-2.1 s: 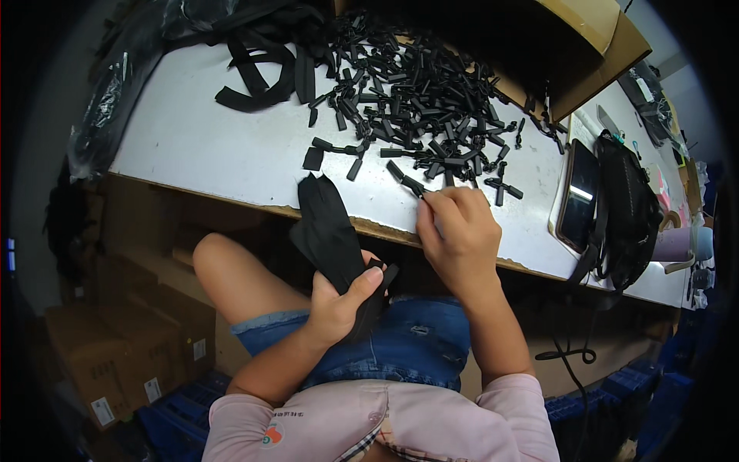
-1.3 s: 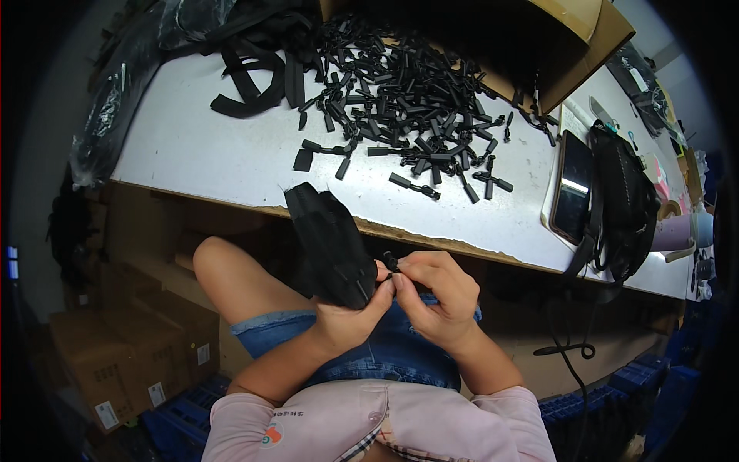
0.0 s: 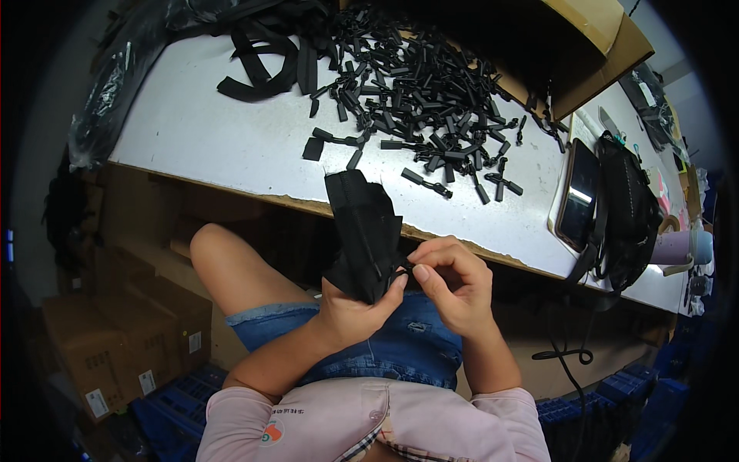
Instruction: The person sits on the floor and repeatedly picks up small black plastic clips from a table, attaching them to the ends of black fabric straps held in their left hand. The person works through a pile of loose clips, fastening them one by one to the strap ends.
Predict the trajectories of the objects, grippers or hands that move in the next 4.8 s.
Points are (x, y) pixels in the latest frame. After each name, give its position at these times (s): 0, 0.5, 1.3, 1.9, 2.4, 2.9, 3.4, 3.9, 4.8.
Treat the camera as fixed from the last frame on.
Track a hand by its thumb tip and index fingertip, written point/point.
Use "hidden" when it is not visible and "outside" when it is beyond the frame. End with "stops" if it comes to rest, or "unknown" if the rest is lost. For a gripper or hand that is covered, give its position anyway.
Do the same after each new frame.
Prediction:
bundle of black fabric straps: (365, 239) (351, 234) (347, 234) (345, 237) (353, 248) (334, 244) (351, 243) (340, 280) (359, 237)
small black plastic clip: (405, 263) (401, 258) (403, 275) (400, 282) (400, 287) (397, 294) hidden hidden hidden
small black plastic clip: (426, 184) (426, 184) (426, 184) (426, 184) (426, 184) (426, 184) (426, 184) (426, 184) (411, 261)
left hand: (402, 280)/(394, 269) (399, 281)/(396, 263) (396, 283)/(399, 269) (391, 282)/(392, 267) (393, 297)/(393, 284) (390, 287)/(391, 277) (391, 294)/(393, 270) (405, 296)/(405, 280) (407, 281)/(406, 270)
right hand: (419, 271)/(420, 266) (414, 271)/(420, 261) (409, 277)/(410, 279) (405, 288)/(408, 284) (406, 298)/(414, 285) (392, 311)/(392, 294) (408, 294)/(414, 288) (413, 276)/(412, 271) (427, 271)/(428, 262)

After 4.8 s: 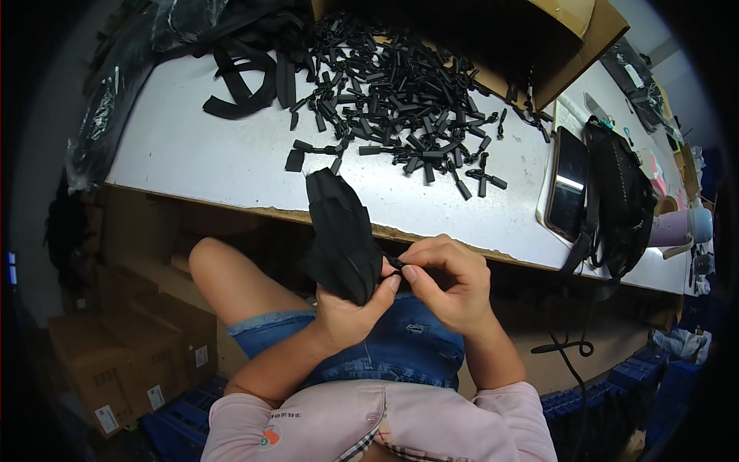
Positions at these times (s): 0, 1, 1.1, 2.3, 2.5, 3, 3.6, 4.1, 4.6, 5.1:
bundle of black fabric straps: (343, 243) (317, 241) (321, 240) (350, 240) (351, 235) (351, 237) (339, 236) (332, 247) (320, 248) (337, 242)
small black plastic clip: (482, 148) (482, 148) (482, 148) (482, 148) (482, 148) (482, 148) (482, 148) (482, 148) (482, 148) (466, 154)
left hand: (393, 282)/(391, 272) (358, 263)/(357, 238) (360, 264)/(361, 240) (403, 281)/(401, 264) (405, 283)/(409, 264) (400, 287)/(401, 283) (372, 273)/(374, 273) (380, 291)/(378, 273) (371, 281)/(372, 274) (379, 269)/(379, 262)
right hand: (411, 271)/(411, 262) (394, 268)/(397, 270) (394, 268)/(397, 270) (421, 280)/(415, 281) (417, 283)/(416, 281) (406, 295)/(412, 290) (390, 296)/(396, 274) (393, 287)/(393, 289) (413, 243)/(416, 234) (470, 167)/(474, 162)

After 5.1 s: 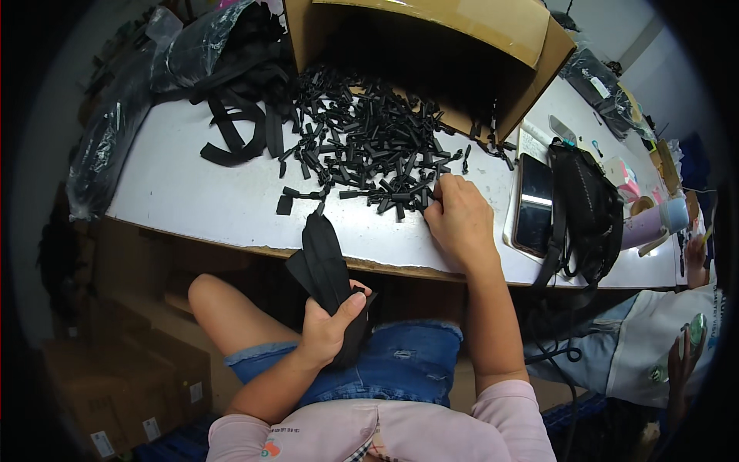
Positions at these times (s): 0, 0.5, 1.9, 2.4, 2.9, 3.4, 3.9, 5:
bundle of black fabric straps: (326, 274) (321, 277) (307, 279) (328, 279) (328, 275) (322, 274) (347, 279) (335, 271)
small black plastic clip: (436, 189) (456, 191) (374, 294) (382, 302) (384, 307) (372, 315) hidden hidden
left hand: (363, 296)/(364, 291) (359, 297)/(357, 289) (356, 297)/(347, 282) (367, 309)/(362, 291) (376, 312)/(378, 299) (362, 305)/(364, 302) (375, 320)/(374, 300) (368, 296)/(371, 291)
right hand: (441, 201)/(445, 196) (451, 195)/(451, 188) (371, 299)/(373, 294) (376, 307)/(378, 306) (385, 313)/(381, 310) (369, 333)/(375, 324) (377, 307)/(377, 293) (452, 219)/(455, 213)

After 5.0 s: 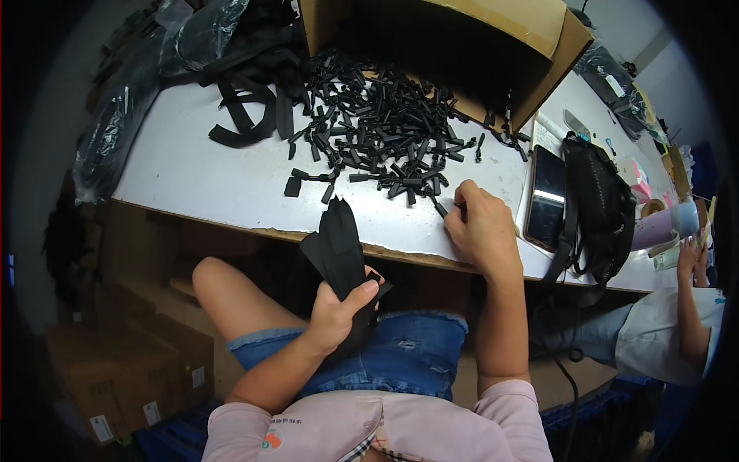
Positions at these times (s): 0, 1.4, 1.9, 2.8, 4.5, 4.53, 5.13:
small black plastic clip: (463, 208) (386, 284) (385, 290) (389, 289) (378, 294) (379, 294) hidden
left hand: (374, 284)/(377, 279) (379, 293)/(377, 275) (377, 292)/(380, 278) (379, 294)/(381, 281) (373, 304)/(368, 287) (374, 303)/(370, 287) (358, 285)/(366, 282)
right hand: (462, 208)/(465, 202) (389, 292)/(394, 284) (393, 296)/(394, 293) (390, 295)/(388, 295) (387, 301)/(386, 302) (386, 301)/(386, 303) (474, 206)/(469, 173)

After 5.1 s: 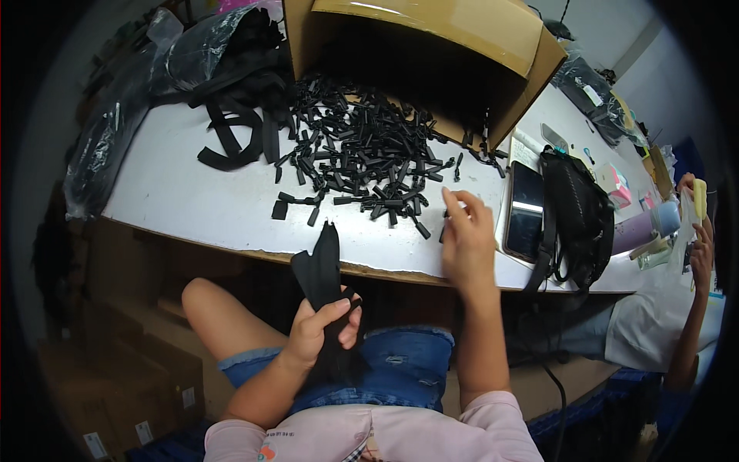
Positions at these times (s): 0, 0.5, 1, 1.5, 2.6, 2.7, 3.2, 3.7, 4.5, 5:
bundle of black fabric straps: (323, 277) (332, 277) (328, 280) (323, 283) (320, 283) (328, 282) (317, 281) (357, 307) (323, 280) (340, 293)
small black plastic clip: (445, 228) (409, 250) (367, 275) (367, 295) (369, 308) (372, 309) (366, 321) hidden hidden hidden
left hand: (345, 302)/(353, 299) (367, 307)/(367, 300) (368, 310)/(366, 302) (368, 304)/(365, 293) (365, 313)/(365, 300) (365, 316)/(366, 302) (351, 310)/(355, 307) (370, 336)/(375, 337) (345, 297)/(351, 307) (367, 316)/(364, 307)
right hand: (454, 224)/(448, 192) (402, 273)/(407, 267) (386, 303)/(387, 290) (375, 305)/(379, 294) (369, 314)/(370, 314) (375, 313)/(372, 316) (363, 336)/(365, 326) (366, 301)/(366, 297) (365, 261)/(375, 227) (380, 306)/(386, 294)

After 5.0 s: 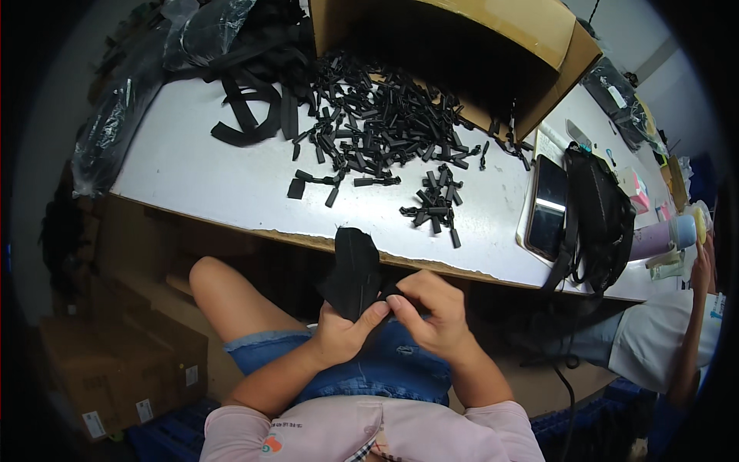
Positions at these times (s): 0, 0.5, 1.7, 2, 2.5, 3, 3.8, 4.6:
bundle of black fabric straps: (354, 280) (330, 280) (335, 269) (350, 268) (328, 267) (324, 271) (337, 277) (366, 277)
small black plastic clip: (389, 291) (382, 296) (386, 261) (393, 263) (387, 264) (388, 285) (388, 302) hidden
left hand: (381, 305)/(378, 295) (376, 302)/(379, 293) (379, 290)/(376, 282) (379, 295)/(378, 287) (377, 293)/(376, 285) (375, 301)/(376, 284) (379, 308)/(383, 295) (379, 311)/(379, 299)
right hand: (397, 296)/(403, 282) (387, 300)/(386, 302) (393, 290)/(389, 278) (396, 292)/(392, 279) (399, 296)/(385, 279) (390, 300)/(393, 297) (389, 308)/(388, 305) (379, 304)/(381, 289)

